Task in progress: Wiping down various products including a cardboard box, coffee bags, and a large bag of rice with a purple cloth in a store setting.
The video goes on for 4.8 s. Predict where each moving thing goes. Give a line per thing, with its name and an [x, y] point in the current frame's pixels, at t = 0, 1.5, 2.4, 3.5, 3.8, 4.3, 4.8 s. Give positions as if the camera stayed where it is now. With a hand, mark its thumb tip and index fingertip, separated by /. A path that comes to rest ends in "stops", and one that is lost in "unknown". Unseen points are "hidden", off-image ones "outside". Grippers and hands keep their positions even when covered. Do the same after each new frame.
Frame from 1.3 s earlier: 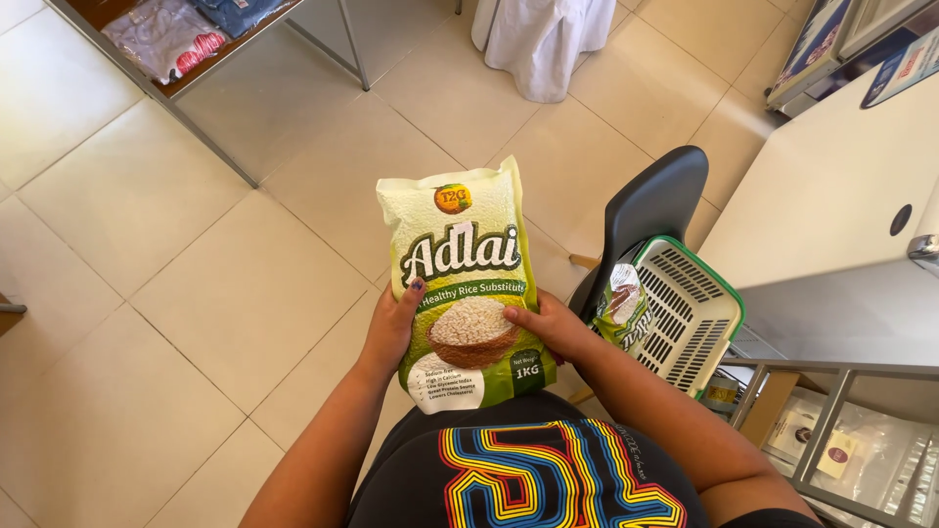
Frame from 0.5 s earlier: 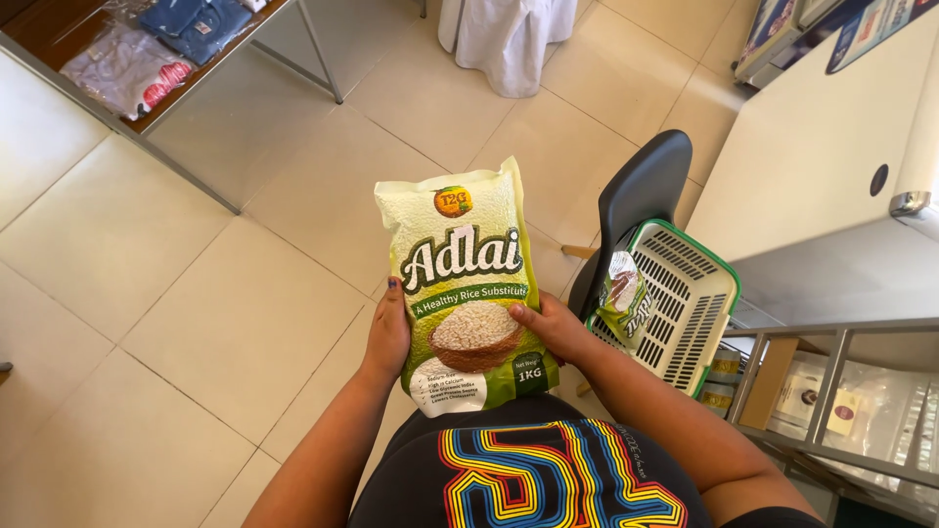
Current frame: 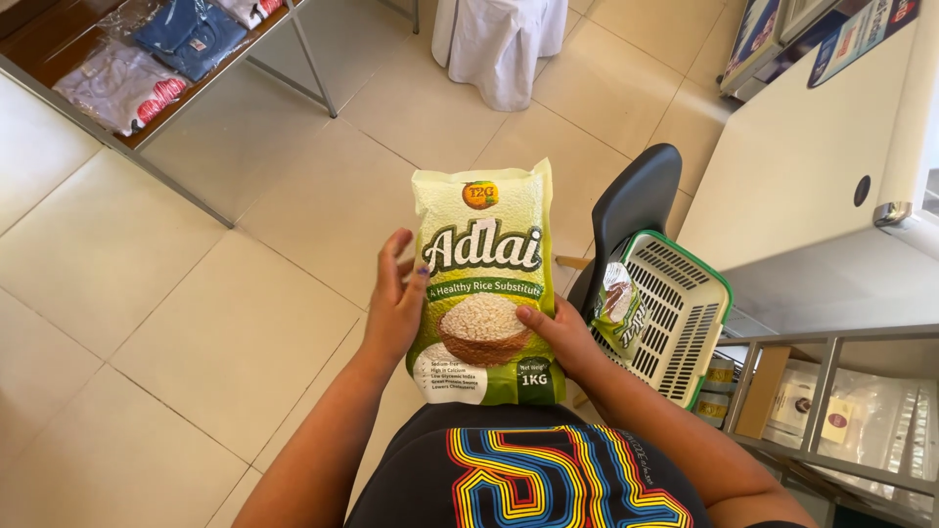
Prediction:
large green Adlai rice bag: [484, 285] [463, 302] [463, 292] [441, 307] [444, 306] [453, 316] [470, 305]
purple cloth: hidden hidden hidden [401, 329] [400, 309] [498, 263] [512, 253]
left hand: [425, 267]/[400, 231] [412, 282]/[376, 251] [435, 340]/[428, 293] [408, 332]/[405, 297] [423, 336]/[409, 303] [425, 335]/[419, 300] [420, 307]/[430, 291]
right hand: [523, 310]/[513, 296] [509, 308]/[491, 302] [519, 335]/[507, 311] [417, 399]/[373, 358] [418, 361]/[381, 327] [493, 289]/[480, 245] [505, 274]/[501, 231]

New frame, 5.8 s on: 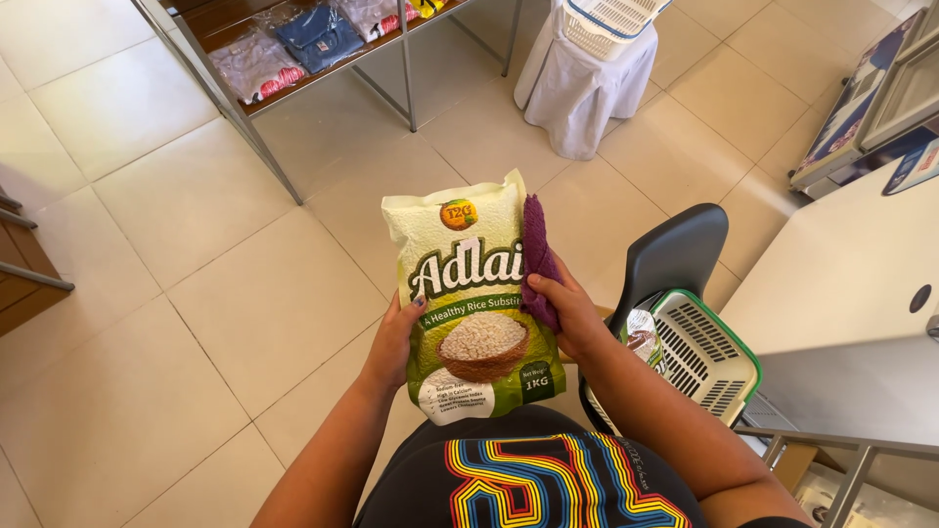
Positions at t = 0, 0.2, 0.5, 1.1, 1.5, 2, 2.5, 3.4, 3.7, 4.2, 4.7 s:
large green Adlai rice bag: [471, 298] [474, 298] [477, 298] [480, 298] [481, 295] [496, 281] [493, 282] [601, 389] [631, 451] [671, 475] [678, 479]
purple cloth: [538, 261] [545, 261] [547, 263] [551, 266] [551, 269] [571, 262] [558, 262] [663, 394] [692, 460] [728, 481] [731, 481]
left hand: [419, 301]/[432, 277] [417, 313]/[435, 274] [417, 315]/[437, 275] [420, 314]/[442, 275] [425, 307]/[444, 270] [451, 289]/[461, 256] [450, 284]/[458, 253] [586, 356]/[591, 351] [610, 382]/[608, 395] [603, 414]/[588, 408] [601, 382]/[595, 387]
right hand: [534, 278]/[526, 244] [540, 281]/[533, 244] [542, 282]/[536, 244] [544, 286]/[543, 247] [544, 283]/[543, 248] [563, 278]/[563, 245] [538, 278]/[566, 236] [648, 389]/[658, 378] [679, 451]/[675, 444] [717, 473]/[714, 468] [721, 474]/[720, 468]

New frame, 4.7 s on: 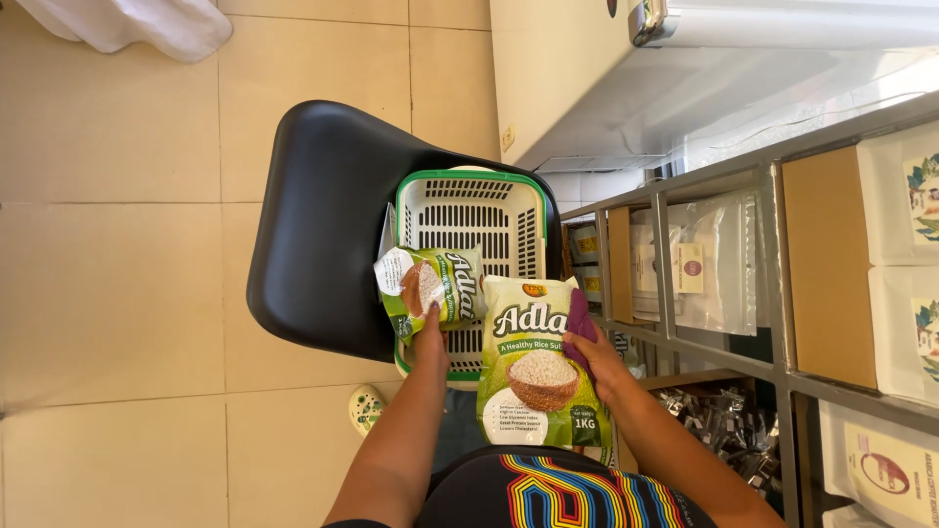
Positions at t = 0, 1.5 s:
large green Adlai rice bag: [538, 364] [461, 322]
purple cloth: [580, 326] [500, 302]
crumpled green Adlai rice bag: [430, 287] [369, 337]
left hand: [434, 305]/[436, 308] [371, 352]/[367, 338]
right hand: [566, 334]/[567, 314] [492, 311]/[504, 287]

